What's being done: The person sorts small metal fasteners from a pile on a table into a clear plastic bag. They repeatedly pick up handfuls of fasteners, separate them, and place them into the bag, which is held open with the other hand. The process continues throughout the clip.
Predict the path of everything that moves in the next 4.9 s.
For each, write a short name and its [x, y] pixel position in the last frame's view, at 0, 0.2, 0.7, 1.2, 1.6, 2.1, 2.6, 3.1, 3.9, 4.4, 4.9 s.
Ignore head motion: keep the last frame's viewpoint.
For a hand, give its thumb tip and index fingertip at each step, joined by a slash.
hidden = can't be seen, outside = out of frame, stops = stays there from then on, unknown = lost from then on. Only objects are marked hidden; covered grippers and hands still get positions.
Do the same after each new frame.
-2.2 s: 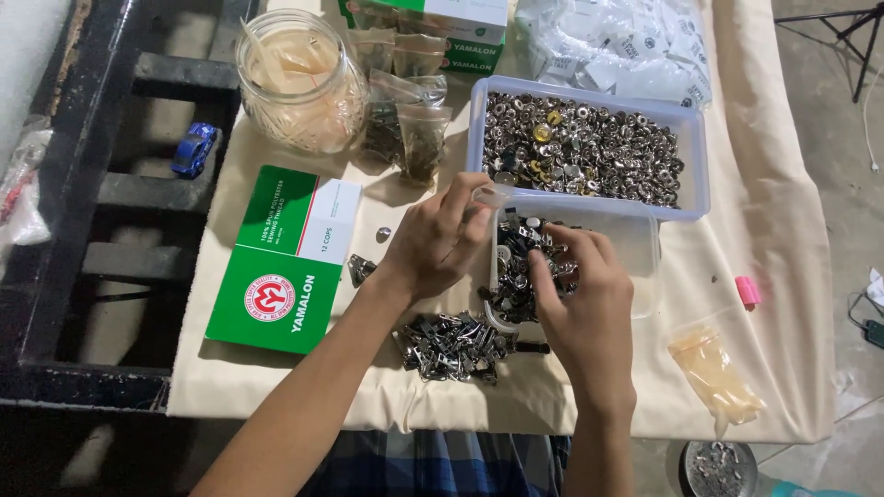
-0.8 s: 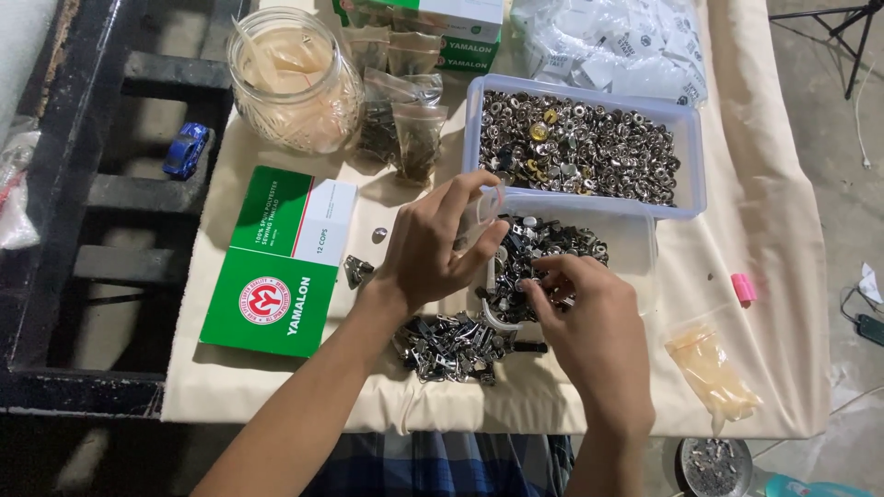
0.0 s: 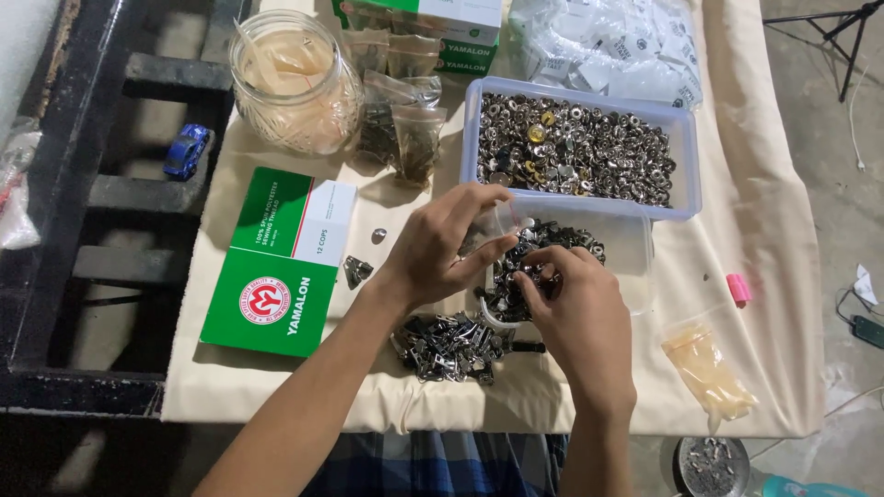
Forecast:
small clear zip bag of dark fasteners: [492, 228] [489, 226] [496, 227] [468, 199] [486, 219] [491, 227] [491, 231] [493, 233] [463, 194] [479, 211] [493, 227]
left hand: [515, 240]/[512, 195] [516, 238]/[515, 191] [525, 250]/[520, 200] [472, 200]/[481, 182] [506, 232]/[499, 198] [519, 249]/[509, 190] [530, 250]/[526, 186] [530, 249]/[527, 191] [481, 204]/[476, 183] [500, 229]/[496, 172] [520, 250]/[513, 189]
right hand: [519, 277]/[525, 264] [542, 252]/[546, 241] [539, 236]/[538, 206] [534, 277]/[541, 264] [526, 284]/[522, 279] [523, 282]/[527, 276] [548, 238]/[554, 221] [525, 233]/[520, 218] [532, 281]/[531, 263] [532, 255]/[533, 253] [570, 229]/[565, 224]

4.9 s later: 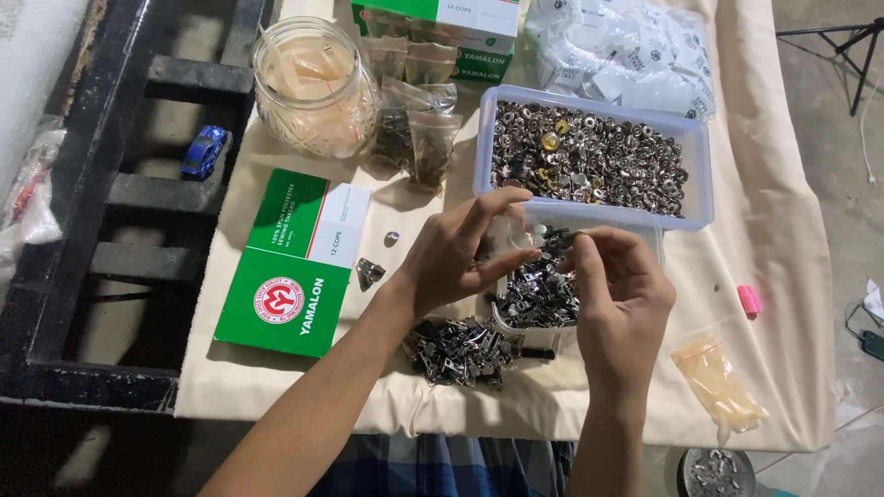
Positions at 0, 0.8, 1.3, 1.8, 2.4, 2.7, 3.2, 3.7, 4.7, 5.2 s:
small clear zip bag of dark fasteners: [506, 233] [477, 206] [455, 203] [460, 207] [470, 204] [470, 217] [488, 226] [497, 238] [475, 211] [467, 211]
left hand: [532, 256]/[526, 196] [520, 223]/[505, 172] [476, 178]/[467, 161] [457, 183]/[456, 162] [482, 185]/[474, 162] [489, 185]/[490, 178] [525, 239]/[513, 197] [530, 240]/[535, 210] [494, 211]/[489, 197] [497, 204]/[484, 187]
right hand: [583, 236]/[578, 232] [542, 255]/[540, 255] [533, 264]/[533, 262] [533, 276]/[543, 255] [549, 276]/[542, 250] [567, 265]/[569, 247] [574, 264]/[579, 249] [525, 229]/[526, 232] [536, 266]/[542, 253] [550, 272]/[546, 258]

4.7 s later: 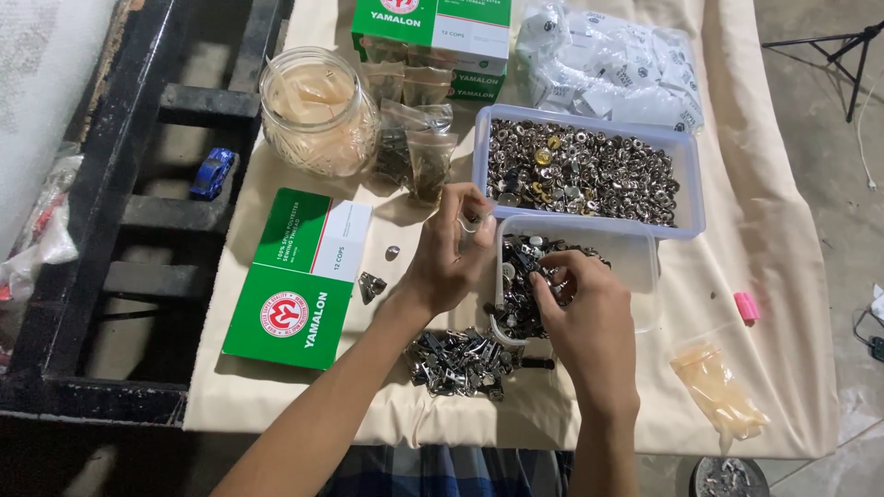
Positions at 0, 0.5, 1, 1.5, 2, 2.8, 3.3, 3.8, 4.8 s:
left hand: [491, 224]/[485, 211] [493, 218]/[481, 202] [479, 216]/[478, 183] [483, 224]/[473, 192] [480, 225]/[468, 188] [474, 221]/[469, 189] [497, 217]/[472, 179] [463, 203]/[477, 202] [458, 214]/[474, 196]
right hand: [533, 277]/[539, 264] [547, 282]/[543, 269] [527, 298]/[525, 277] [531, 293]/[528, 255] [529, 291]/[526, 283] [511, 315]/[522, 291] [523, 300]/[526, 288] [574, 283]/[561, 262] [526, 331]/[522, 333]

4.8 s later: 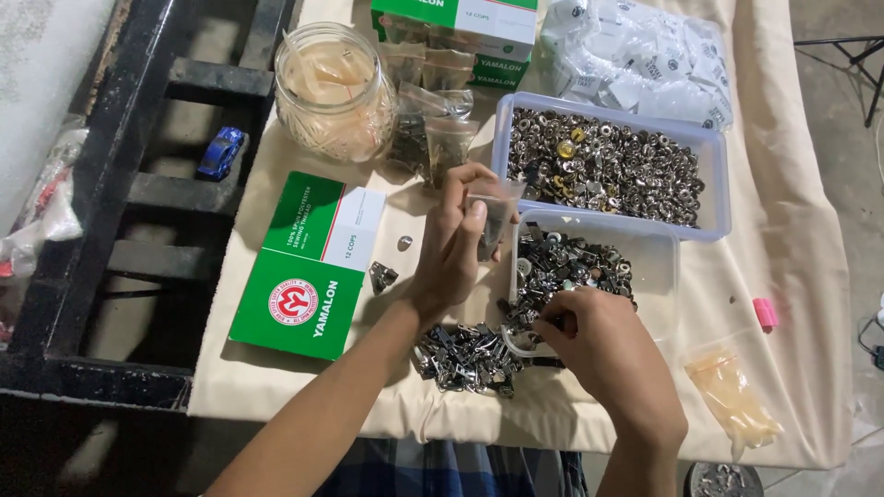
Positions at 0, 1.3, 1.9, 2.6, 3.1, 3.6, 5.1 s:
small clear zip bag of dark fasteners: [493, 215] [499, 217] [502, 231] [499, 230] [501, 231] [485, 217] [511, 238]
handful of small silver fasteners: hidden [607, 281] hidden hidden hidden hidden [606, 248]
left hand: [481, 205]/[496, 188] [484, 197]/[502, 193] [547, 247]/[520, 211] [517, 239]/[514, 211] [519, 241]/[517, 213] [506, 207]/[503, 198] [535, 256]/[527, 217]
right hand: [542, 329]/[537, 331] [585, 229]/[563, 232] [561, 293]/[563, 303] [565, 292]/[572, 275] [568, 287]/[571, 260] [548, 272]/[551, 251] [545, 233]/[552, 233]

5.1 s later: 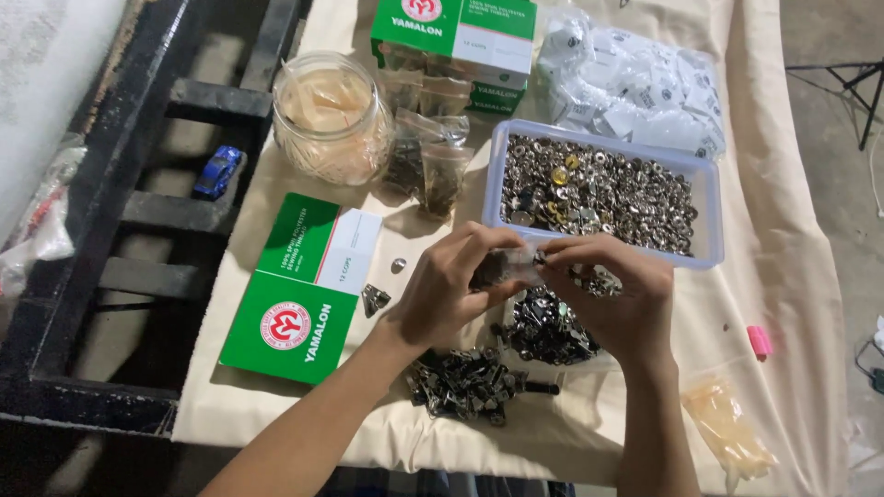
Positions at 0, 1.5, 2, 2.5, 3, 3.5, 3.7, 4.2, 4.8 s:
small clear zip bag of dark fasteners: [503, 268] [466, 251] [417, 195] [411, 186] stops
handful of small silver fasteners: [597, 282] [583, 297] [577, 299] [575, 296] [565, 294] hidden hidden hidden hidden
left hand: [527, 285]/[519, 246] [472, 222]/[468, 220] [423, 186]/[416, 154] [442, 223]/[427, 227] [483, 240]/[469, 251] [505, 267]/[501, 264] [510, 269]/[513, 269] [444, 171]/[436, 107] [500, 152]/[495, 155]
right hand: [537, 264]/[543, 265] [541, 267]/[540, 274] [542, 275]/[534, 278] [539, 278]/[532, 274] [537, 279]/[539, 279] [533, 283]/[537, 286] [533, 286]/[537, 289] [576, 316]/[591, 327] [627, 342]/[636, 353]

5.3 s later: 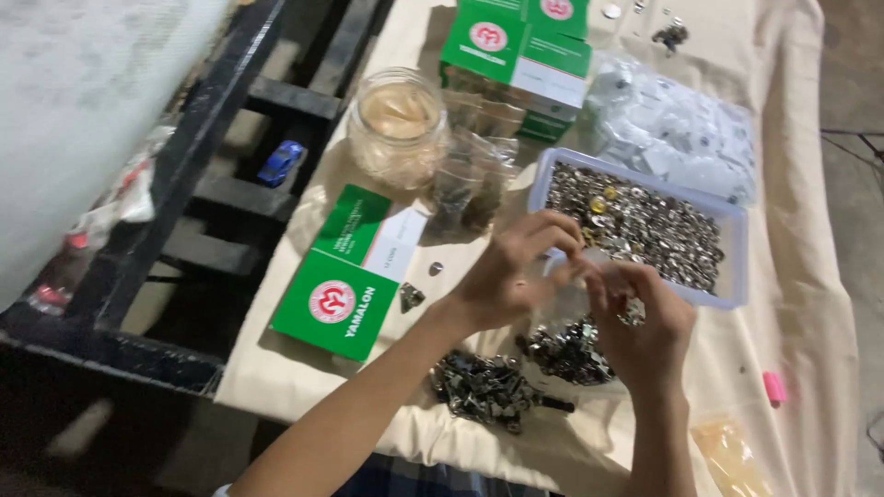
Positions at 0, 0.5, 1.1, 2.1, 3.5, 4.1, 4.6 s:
empty clear zip bag: [569, 287] [523, 294] [507, 308] [514, 276] [541, 249] [548, 246] [530, 259]
handful of small silver fasteners: [631, 312] [591, 289] [580, 300] [574, 294] hidden hidden [587, 302]
left hand: [580, 265]/[578, 263] [523, 244]/[542, 234] [520, 266]/[520, 271] [535, 289]/[540, 235] [517, 259]/[523, 243] [508, 248]/[518, 237] [517, 284]/[531, 240]
right hand: [588, 273]/[600, 276] [540, 254]/[541, 256] [521, 277]/[520, 274] [535, 273]/[537, 261] [594, 240]/[589, 239] [600, 235]/[594, 236] [546, 277]/[554, 288]

